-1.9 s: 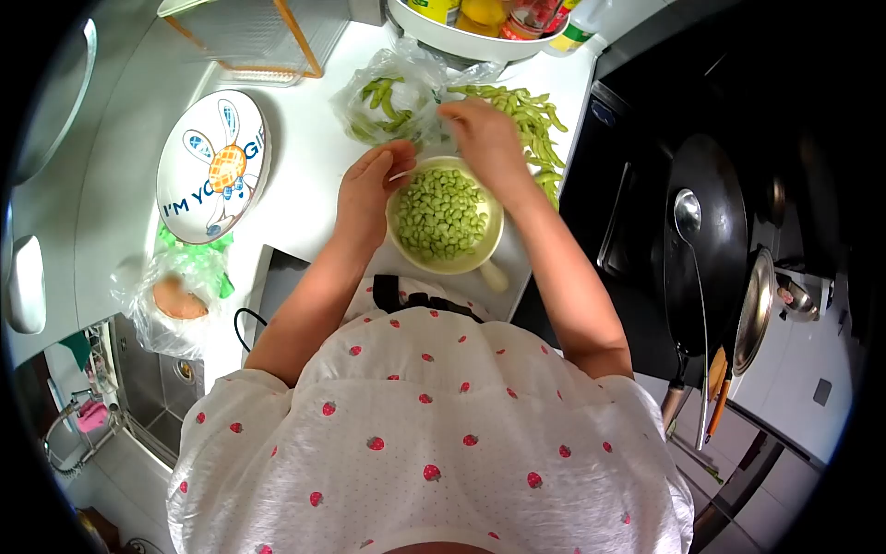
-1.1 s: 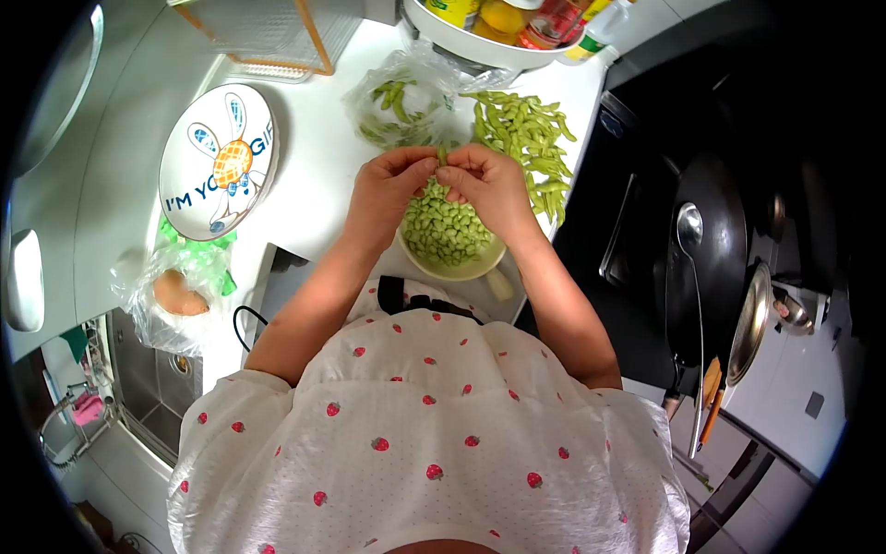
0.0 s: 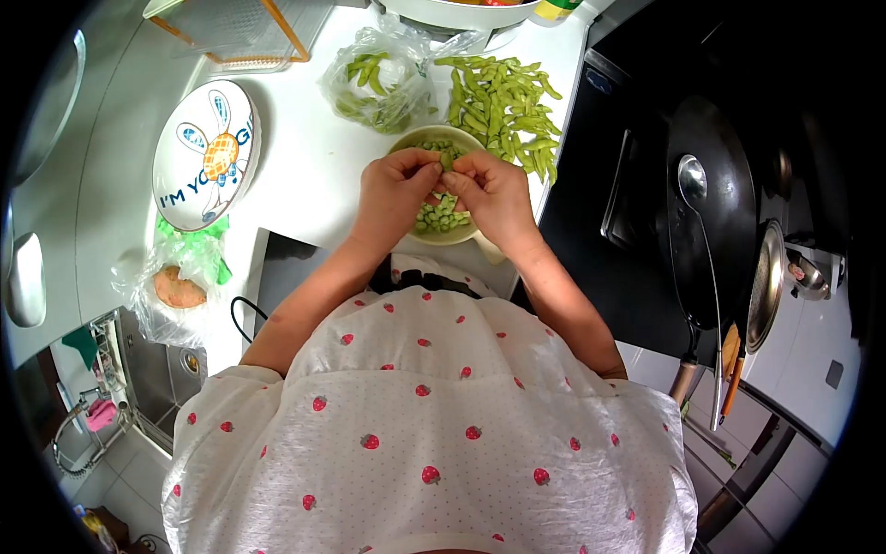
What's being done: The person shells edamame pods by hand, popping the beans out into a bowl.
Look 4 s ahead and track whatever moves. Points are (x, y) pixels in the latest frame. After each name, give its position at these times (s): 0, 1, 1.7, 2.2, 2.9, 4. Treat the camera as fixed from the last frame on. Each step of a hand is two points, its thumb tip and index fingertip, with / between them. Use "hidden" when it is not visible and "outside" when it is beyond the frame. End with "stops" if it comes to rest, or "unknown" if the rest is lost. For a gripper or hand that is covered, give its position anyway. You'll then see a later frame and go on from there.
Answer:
right hand: (448, 178)/(451, 179) (442, 184)/(452, 179) (442, 183)/(436, 197) (447, 163)/(440, 184) (450, 173)/(442, 181) (452, 180)/(449, 192)

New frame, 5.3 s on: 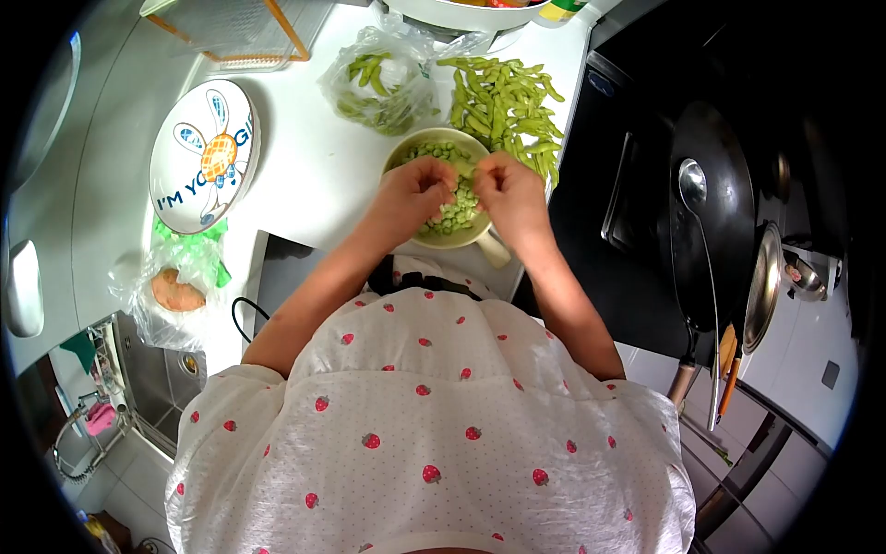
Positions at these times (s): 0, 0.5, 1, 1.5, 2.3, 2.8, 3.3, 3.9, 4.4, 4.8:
green edamame pod: hidden hidden hidden hidden hidden hidden hidden (416, 132) (429, 165) (429, 166)
left hand: (448, 189)/(453, 184) (381, 120)/(393, 127) (380, 136)/(391, 128) (364, 112)/(361, 104) (355, 121)/(362, 107) (348, 110)/(349, 97) (351, 115)/(351, 106) (403, 111)/(422, 112) (412, 141)/(448, 159) (417, 141)/(444, 147)
right hand: (480, 175)/(479, 176) (462, 115)/(458, 110) (441, 105)/(439, 107) (399, 89)/(405, 73) (388, 85)/(382, 87) (385, 92)/(381, 93) (391, 99)/(387, 96) (425, 145)/(422, 140) (438, 173)/(437, 198) (427, 175)/(434, 169)

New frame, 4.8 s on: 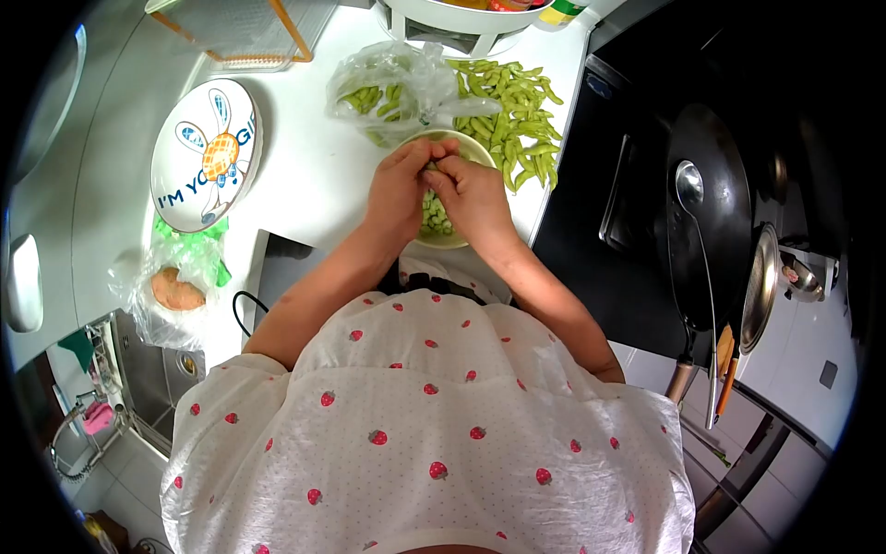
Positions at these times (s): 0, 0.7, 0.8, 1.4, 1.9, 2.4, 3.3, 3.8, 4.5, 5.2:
green edamame pod: (431, 166) (452, 165) (453, 166) (453, 172) (453, 177) (471, 169) (447, 198) (446, 170) (456, 182) (460, 180)
left hand: (419, 141)/(446, 148) (435, 145)/(443, 164) (449, 165)/(440, 186) (446, 169)/(435, 205) (433, 152)/(437, 187) (459, 170)/(468, 173) (439, 171)/(450, 176) (442, 184)/(456, 146) (446, 171)/(447, 170) (449, 166)/(453, 169)
right hand: (429, 175)/(436, 170) (450, 183)/(462, 178) (449, 185)/(462, 180) (452, 189)/(453, 214) (461, 184)/(456, 203) (475, 177)/(461, 202) (467, 201)/(472, 213) (461, 182)/(451, 176) (464, 188)/(468, 182) (465, 179)/(463, 183)

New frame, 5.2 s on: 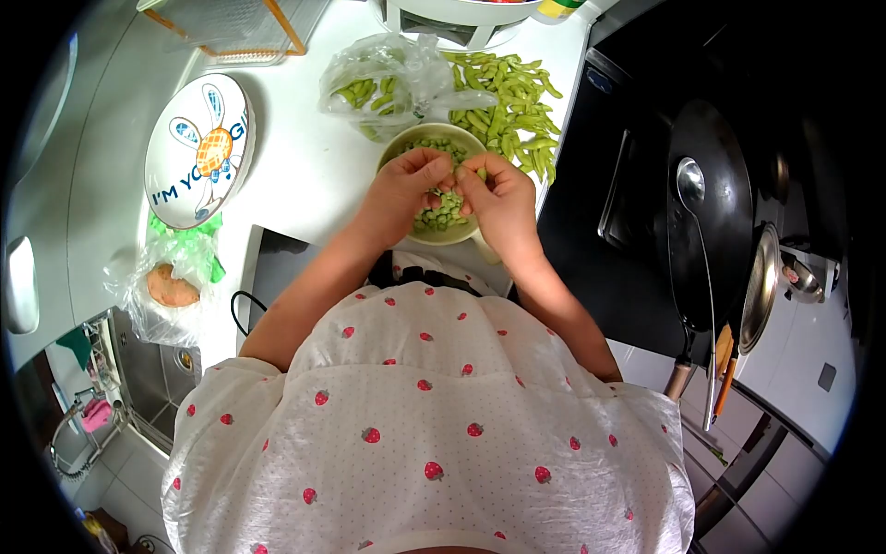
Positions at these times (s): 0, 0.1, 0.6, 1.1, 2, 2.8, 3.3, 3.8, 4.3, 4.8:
left hand: (443, 160)/(447, 163) (449, 169)/(449, 166) (436, 160)/(449, 167) (442, 166)/(446, 169) (431, 171)/(437, 171) (442, 163)/(451, 168) (434, 163)/(452, 166) (428, 158)/(451, 166) (336, 130)/(361, 128) (357, 116)/(373, 112)
right hand: (459, 174)/(457, 178) (460, 173)/(459, 177) (470, 170)/(462, 172) (458, 179)/(465, 175) (451, 180)/(455, 185) (462, 177)/(453, 190) (461, 186)/(461, 197) (506, 123)/(514, 107) (388, 98)/(387, 99) (382, 131)/(391, 119)

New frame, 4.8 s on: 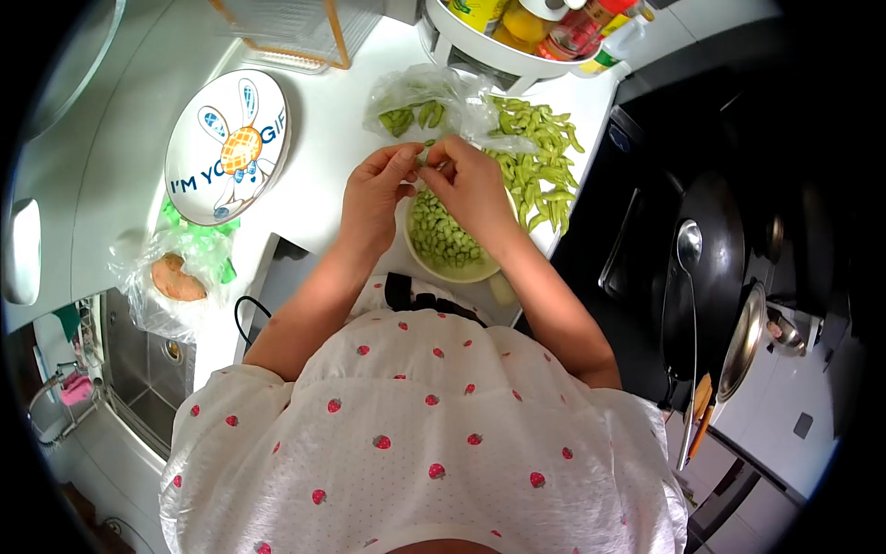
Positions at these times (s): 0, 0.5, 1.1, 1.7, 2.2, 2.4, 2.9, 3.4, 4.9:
green edamame pod: (422, 155) (461, 224) (468, 214) (467, 208) (471, 204) (473, 202) (477, 198) (471, 204) (473, 216)
left hand: (406, 151)/(419, 149) (455, 204)/(478, 213) (462, 195)/(488, 206) (463, 194)/(477, 196) (467, 192)/(478, 203) (461, 179)/(473, 188) (465, 198)/(470, 197) (460, 202)/(464, 207) (460, 219)/(465, 210)
right hand: (426, 171)/(438, 161) (467, 235)/(460, 238) (464, 229)/(463, 229) (462, 218)/(466, 209) (461, 223)/(465, 222) (457, 214)/(465, 204) (472, 215)/(482, 215) (469, 221)/(481, 225) (476, 226)/(478, 229)

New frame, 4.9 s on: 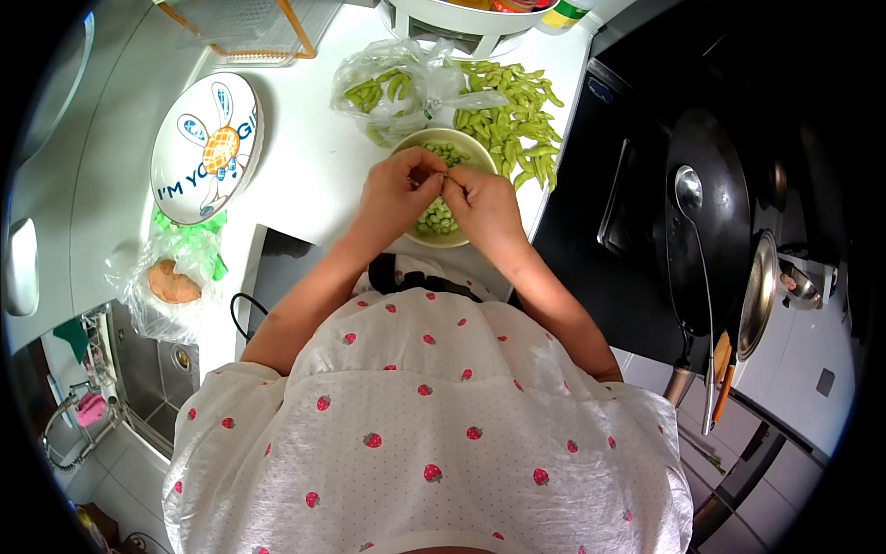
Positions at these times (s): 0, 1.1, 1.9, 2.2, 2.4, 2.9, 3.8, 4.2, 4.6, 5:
green edamame pod: (446, 175) (451, 171) (454, 178) (454, 177) (457, 187) (486, 159) hidden hidden hidden hidden
green edamame pod: hidden hidden hidden hidden hidden hidden hidden (401, 132) (438, 175) (444, 186)
left hand: (433, 179)/(437, 170) (440, 172)/(447, 174) (442, 177)/(446, 181) (441, 179)/(443, 166) (442, 186)/(454, 171) (440, 180)/(437, 173) (364, 128)/(375, 136) (385, 123)/(398, 122) (428, 165)/(444, 167) (437, 176)/(447, 178)
right hand: (450, 183)/(454, 187) (459, 166)/(456, 168) (460, 163)/(456, 174) (463, 168)/(457, 175) (465, 170)/(457, 173) (494, 156)/(490, 149) (396, 83)/(396, 77) (401, 143)/(412, 130) (440, 190)/(434, 195) (439, 198)/(438, 206)

